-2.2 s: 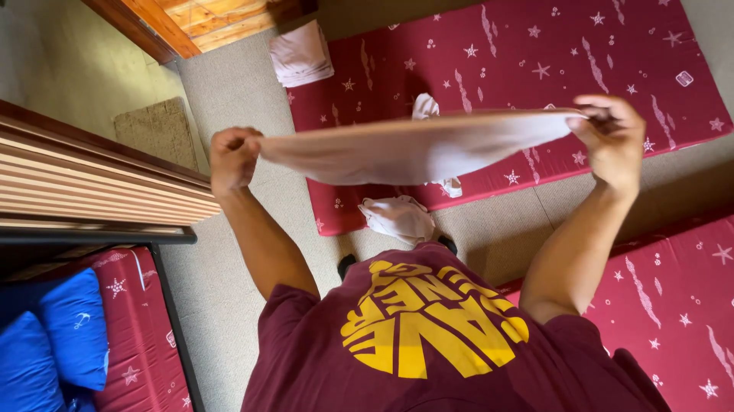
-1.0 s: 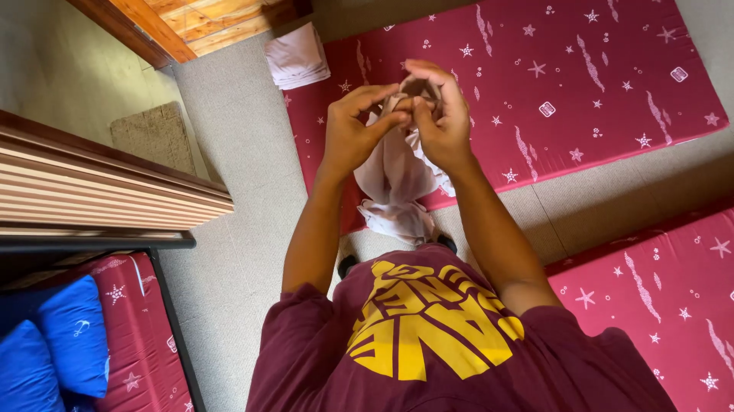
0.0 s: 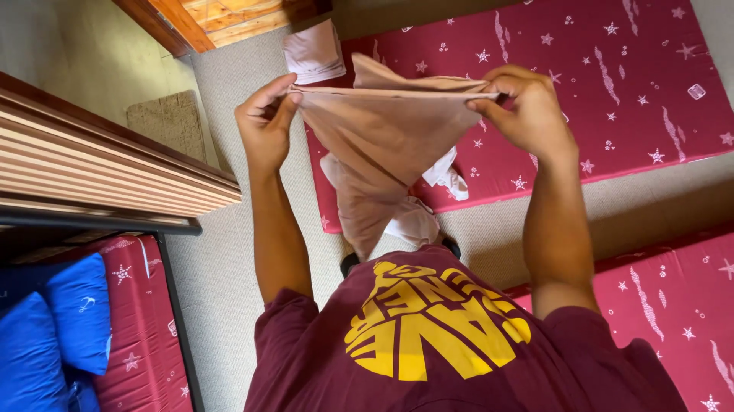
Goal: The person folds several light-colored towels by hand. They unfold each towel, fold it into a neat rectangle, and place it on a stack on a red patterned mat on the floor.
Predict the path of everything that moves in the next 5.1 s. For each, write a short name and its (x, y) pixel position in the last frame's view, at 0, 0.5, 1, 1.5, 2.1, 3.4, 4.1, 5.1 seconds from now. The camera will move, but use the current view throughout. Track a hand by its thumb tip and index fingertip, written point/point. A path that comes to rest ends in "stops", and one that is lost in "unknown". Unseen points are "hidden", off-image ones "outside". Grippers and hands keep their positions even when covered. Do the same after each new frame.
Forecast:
pale pink towel: (384, 143) (420, 154) (436, 144) (456, 139) (429, 134) (416, 154) (420, 102) (365, 149)
left hand: (303, 96)/(298, 75) (350, 130)/(357, 122) (391, 80)/(396, 59) (456, 96)/(457, 97) (388, 112)/(394, 70) (349, 126)/(337, 96) (272, 8)/outside (325, 145)/(310, 125)
right hand: (469, 107)/(476, 98) (470, 114)/(461, 103) (513, 115)/(481, 104) (526, 121)/(518, 119) (556, 107)/(526, 90) (517, 112)/(531, 79) outside (411, 135)/(414, 120)

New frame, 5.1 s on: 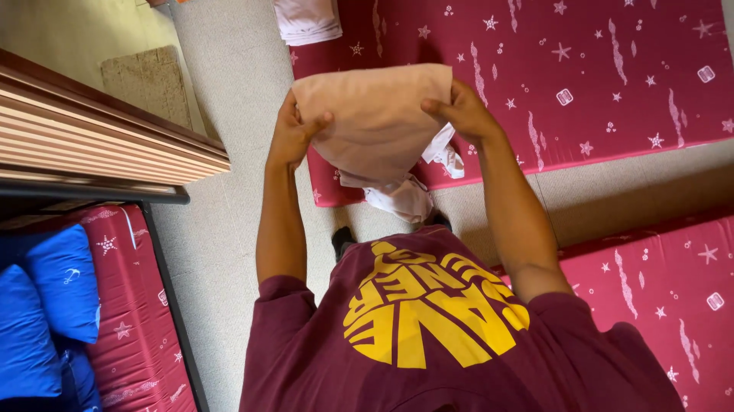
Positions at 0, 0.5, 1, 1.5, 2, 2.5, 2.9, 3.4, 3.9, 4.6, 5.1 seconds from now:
pale pink towel: (373, 120) (383, 120) (357, 115) (338, 114) (384, 85) (367, 44) (372, 36) (348, 129) (338, 137) (347, 127) (351, 132)
left hand: (331, 114)/(315, 91) (318, 95)/(283, 47) (295, 80)/(291, 55) (269, 36)/(279, 27) (326, 50)/(334, 24) outside (346, 5)/(351, 3) (306, 122)/(308, 123) (293, 132)/(299, 132) (336, 89)/(334, 84) (320, 108)/(317, 120)
right hand: (422, 107)/(426, 91) (441, 79)/(459, 50) (411, 85)/(415, 61) (403, 108)/(412, 66) (447, 64)/(448, 48) (425, 45)/(424, 38) (416, 54)/(414, 56) (346, 168)/(346, 163) (328, 172)/(330, 168) (381, 135)/(388, 139) (359, 137)/(376, 142)

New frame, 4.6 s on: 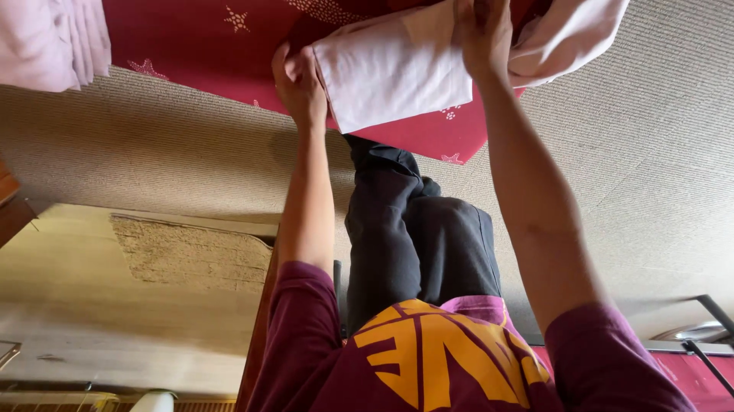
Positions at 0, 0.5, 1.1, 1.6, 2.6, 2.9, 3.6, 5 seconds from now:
pale pink towel: (393, 69) (395, 64) (412, 50) (266, 239) outside outside outside outside
left hand: (309, 53)/(290, 44) (329, 100)/(338, 102) (351, 58)/(352, 66) (298, 152)/(295, 144) (99, 47)/(87, 39) (71, 47)/(72, 54) (210, 53)/(196, 67) unknown
right hand: (465, 4)/outside (427, 54)/(450, 14) (449, 72)/(454, 58) (409, 110)/(410, 93) outside outside outside unknown

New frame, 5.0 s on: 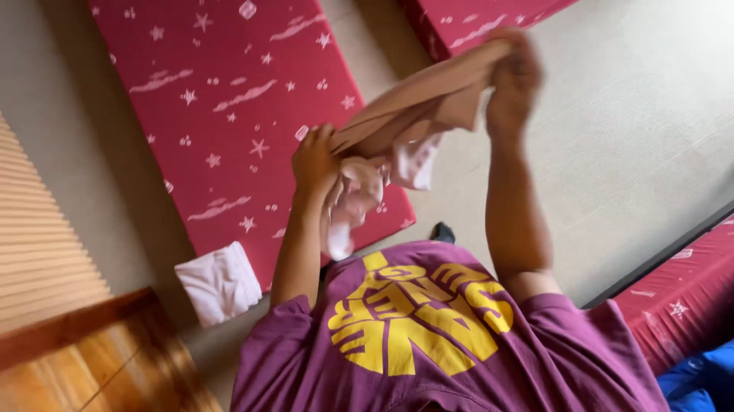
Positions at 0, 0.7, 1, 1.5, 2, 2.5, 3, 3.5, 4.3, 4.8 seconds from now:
pale pink towel: (396, 132) (436, 190) (435, 190) (475, 163) (472, 157) (451, 134) (441, 136) (420, 126) (409, 125) (394, 125)
left hand: (339, 150)/(334, 134) (424, 144)/(437, 138) (492, 158)/(501, 135) (489, 143)/(484, 138) (388, 126)/(390, 114) (336, 99)/(347, 78) (330, 102)/(337, 87) (305, 103)/(314, 86) (278, 93)/(286, 85) (272, 98)/(271, 84)
right hand: (501, 58)/(494, 38) (593, 135)/(587, 125) (474, 194)/(498, 160) (508, 176)/(538, 128) (623, 140)/(642, 113) (641, 118)/(638, 107) (595, 112)/(594, 100) (594, 96)/(573, 91) (577, 85)/(566, 78) (540, 108)/(534, 111)

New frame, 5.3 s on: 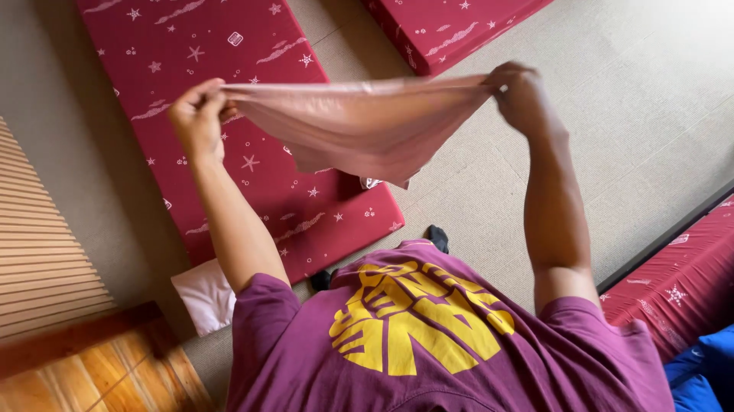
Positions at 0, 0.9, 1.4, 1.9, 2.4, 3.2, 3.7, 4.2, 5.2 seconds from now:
pale pink towel: (361, 124) (327, 155) (332, 137) (326, 131) (310, 157) (291, 185) (279, 189) (273, 186) (311, 168)
left hand: (220, 95)/(219, 82) (191, 171)/(183, 168) (194, 94)/(206, 110) (302, 90)/(309, 98) (286, 117)/(282, 101) (237, 139)/(237, 124) (212, 152)/(211, 139) (205, 156)/(204, 143) (200, 144)/(224, 131)
right hand: (496, 91)/(485, 84) (479, 95)/(477, 84) (418, 33)/(424, 31) (312, 106)/(324, 103) (332, 128)/(319, 102) (324, 168)/(305, 170) (346, 156)/(327, 172) (341, 171)/(325, 180) (370, 111)/(377, 98)

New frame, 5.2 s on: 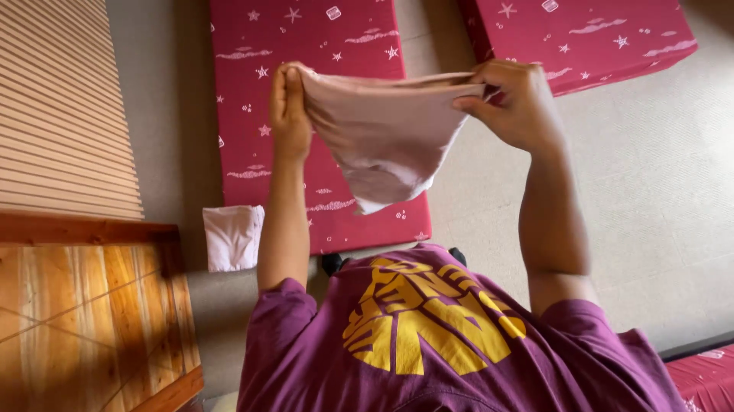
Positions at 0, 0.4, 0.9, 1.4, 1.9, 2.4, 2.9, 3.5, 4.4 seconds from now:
pale pink towel: (381, 132) (390, 126) (410, 141) (416, 110) (390, 158) (382, 127) (360, 135) (347, 137) (302, 148)
left hand: (290, 73)/(314, 70) (320, 85)/(314, 75) (330, 130)/(323, 120) (371, 179)/(371, 169) (337, 129)/(335, 140) (326, 121)/(271, 64) (289, 91)/(261, 75) (283, 130)/(281, 111) (255, 148)/(253, 140)
right hand: (457, 96)/(469, 85) (476, 105)/(488, 87) (521, 127)/(562, 90) (464, 157)/(466, 144) (438, 133)/(441, 129) (434, 104)/(435, 82) (419, 88)/(425, 62) (408, 115)/(394, 84) (347, 117)/(341, 115)

